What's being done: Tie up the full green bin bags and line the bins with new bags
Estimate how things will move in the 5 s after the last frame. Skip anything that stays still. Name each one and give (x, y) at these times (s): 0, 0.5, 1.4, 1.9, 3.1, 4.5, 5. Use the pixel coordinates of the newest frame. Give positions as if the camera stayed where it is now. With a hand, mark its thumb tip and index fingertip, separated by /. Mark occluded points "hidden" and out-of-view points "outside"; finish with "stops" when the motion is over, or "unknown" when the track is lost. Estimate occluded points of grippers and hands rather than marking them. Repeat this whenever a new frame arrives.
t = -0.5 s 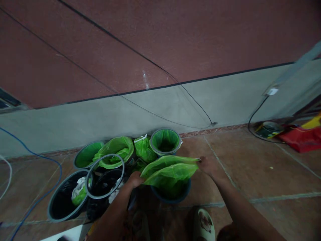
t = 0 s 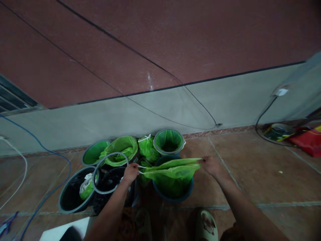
green drawstring bin bag: (173, 173) (171, 175) (166, 177) (169, 179) stops
left hand: (138, 168)/(141, 170) (148, 161)/(148, 163) (159, 153)/(159, 152) (168, 163)/(171, 165) (165, 158)/(168, 162) (170, 172)/(174, 172) (169, 166)/(172, 168)

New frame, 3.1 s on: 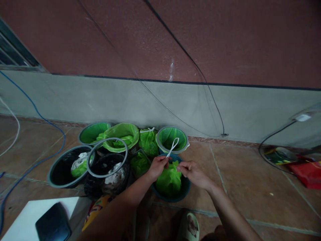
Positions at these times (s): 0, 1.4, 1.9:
left hand: (171, 157)/(172, 161) (172, 172)/(177, 174) (173, 166)/(176, 169)
right hand: (176, 167)/(182, 174) (178, 165)/(175, 166) (175, 170)/(172, 170)

